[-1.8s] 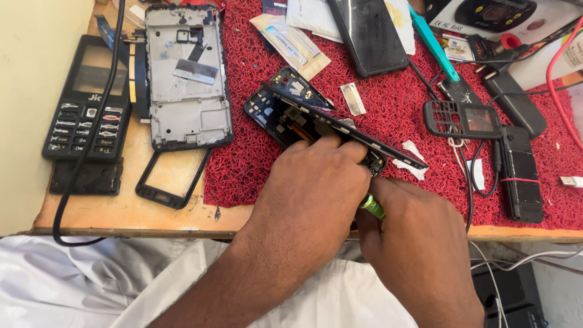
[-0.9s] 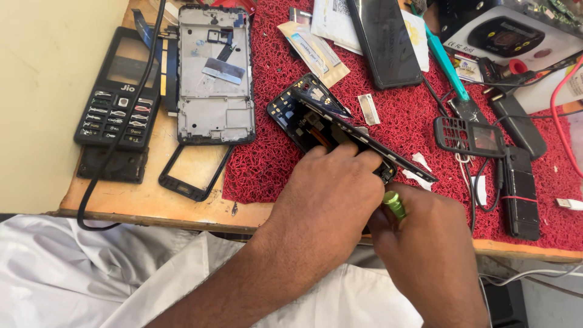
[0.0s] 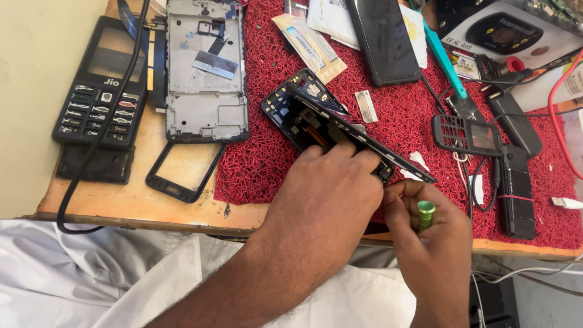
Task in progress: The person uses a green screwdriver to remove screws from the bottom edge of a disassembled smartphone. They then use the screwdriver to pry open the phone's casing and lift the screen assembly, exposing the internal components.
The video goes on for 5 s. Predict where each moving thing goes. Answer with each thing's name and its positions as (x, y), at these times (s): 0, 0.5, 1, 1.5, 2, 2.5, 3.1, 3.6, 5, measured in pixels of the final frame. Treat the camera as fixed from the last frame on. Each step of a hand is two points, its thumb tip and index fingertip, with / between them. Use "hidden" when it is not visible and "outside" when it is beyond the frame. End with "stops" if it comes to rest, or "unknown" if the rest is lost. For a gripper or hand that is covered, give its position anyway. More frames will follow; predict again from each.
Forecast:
green precision screwdriver: (425, 216) (412, 218) (421, 217) (449, 227) (438, 224) (479, 216) (458, 216) (461, 215) (391, 214)
left hand: (353, 213)/(357, 205) (366, 206)/(359, 206) (359, 205)/(356, 202) stops
right hand: (391, 199)/(388, 196) (386, 201)/(389, 191) (386, 202)/(388, 194) (401, 209)/(398, 199) (427, 231)/(418, 213) (460, 215)/(469, 189) (427, 213)/(507, 169) (432, 214)/(502, 172) (367, 215)/(383, 219)

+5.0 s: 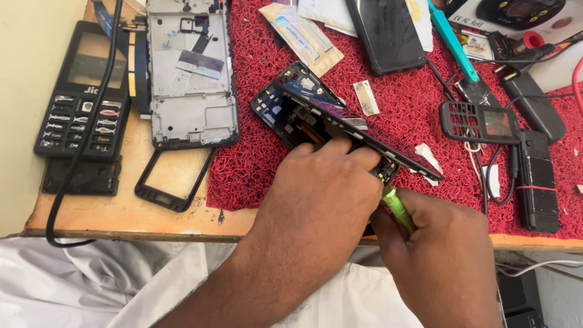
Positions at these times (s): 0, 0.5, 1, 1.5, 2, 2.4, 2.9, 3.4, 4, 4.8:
green precision screwdriver: (399, 210) (395, 198) (404, 212) (433, 207) (416, 200) (439, 208) (438, 228) (489, 221) (474, 213) (475, 209)
right hand: (373, 213)/(390, 216) (368, 208)/(389, 215) (384, 203)/(386, 206) (400, 197)/(398, 199) (389, 194)/(383, 196) (398, 195)/(388, 191) (406, 217)/(395, 204) (496, 216)/(507, 211) (458, 202)/(499, 192) (468, 200)/(502, 190)

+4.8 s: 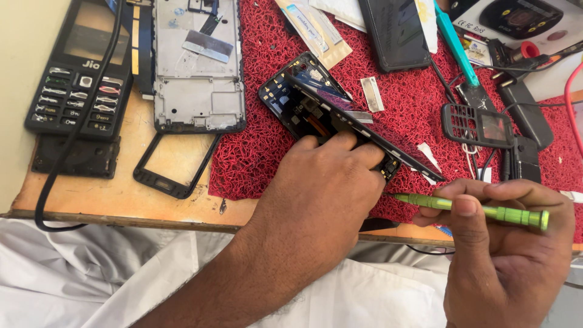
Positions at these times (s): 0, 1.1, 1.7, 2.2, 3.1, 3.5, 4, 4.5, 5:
green precision screwdriver: (472, 209) (475, 211) (394, 192) (394, 187) (425, 205) (426, 210) (421, 211) (415, 214) (456, 238)
right hand: (466, 200)/(499, 192) (481, 206)/(503, 199) (379, 210)/(398, 214) (373, 200)/(384, 208) (395, 185)/(393, 182) (395, 190)/(392, 185) (391, 190)/(391, 184) (386, 193)/(386, 179) (451, 231)/(436, 217)

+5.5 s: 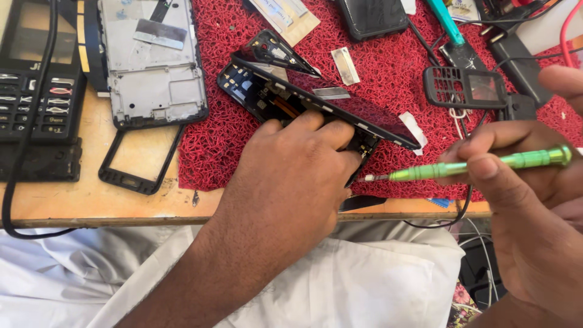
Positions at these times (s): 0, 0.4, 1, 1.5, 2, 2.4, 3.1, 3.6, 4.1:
green precision screwdriver: (466, 168) (464, 153) (460, 152) (455, 151) (456, 152) (455, 150) (433, 171) (421, 172) (438, 164)
left hand: (337, 188)/(339, 177) (335, 186)/(338, 178) (336, 188)/(340, 179) (333, 188)/(340, 178) (332, 186)/(341, 177) (334, 185)/(339, 179) (334, 186)/(341, 177) (338, 181)/(339, 173) (340, 176)/(342, 170)
right hand: (489, 159)/(511, 115) (463, 144)/(515, 90) (455, 136)/(498, 90) (452, 138)/(484, 102) (453, 139)/(484, 103) (452, 137)/(482, 104) (417, 178)/(429, 159) (402, 172)/(430, 152) (400, 149)/(440, 149)

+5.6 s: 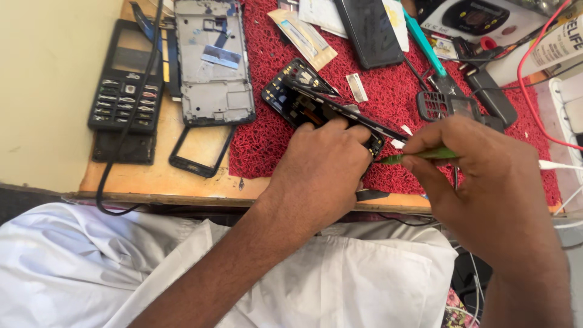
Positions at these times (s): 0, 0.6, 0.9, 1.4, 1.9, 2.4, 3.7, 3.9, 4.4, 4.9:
green precision screwdriver: (428, 155) (419, 157) (419, 155) (412, 160) (397, 162) (384, 164) (398, 172) (372, 139) (297, 45) (233, 28)
opened black smartphone with screen assembly: (328, 108) (328, 107) (327, 108) (327, 107) (327, 109) (328, 109) (334, 112) (335, 110) (338, 113) (342, 115)
left hand: (354, 185)/(351, 170) (347, 178)/(351, 172) (347, 176)/(351, 170) (347, 175)/(351, 175) (349, 174)/(351, 171) (349, 175)/(352, 172) (353, 171)/(353, 172) (354, 173)/(352, 172) (358, 181)/(356, 177) (364, 182)/(360, 177)
right hand: (404, 158)/(419, 144) (405, 166)/(418, 147) (388, 148)/(419, 140) (427, 181)/(401, 161) (440, 183)/(436, 167) (436, 184)/(426, 169) (409, 191)/(400, 177) (410, 169)/(404, 153) (290, 61)/(295, 48) (243, 41)/(251, 36)

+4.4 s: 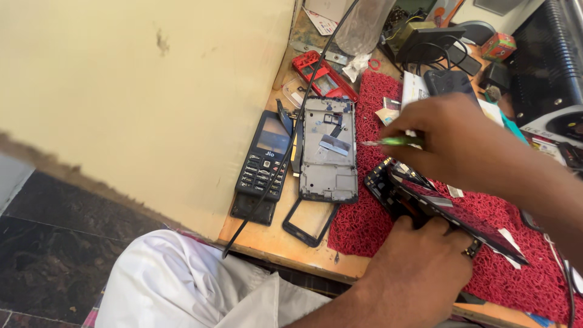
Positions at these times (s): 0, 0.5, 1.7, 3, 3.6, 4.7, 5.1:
green precision screwdriver: (399, 141) (340, 119) (526, 313) (488, 286) (485, 285) (478, 285) (466, 282)
opened black smartphone with screen assembly: (430, 206) (434, 208) (423, 208) (414, 207) stops
left hand: (449, 283)/(446, 277) (457, 287)/(450, 278) (449, 298)/(449, 271) (445, 292)/(463, 242) (449, 275)/(462, 240) stops
right hand: (391, 154)/(395, 142) (347, 130)/(355, 125) (503, 297)/(502, 296) (466, 269)/(489, 240) (472, 274)/(480, 249) (481, 280)/(481, 250) (475, 282)/(476, 253)

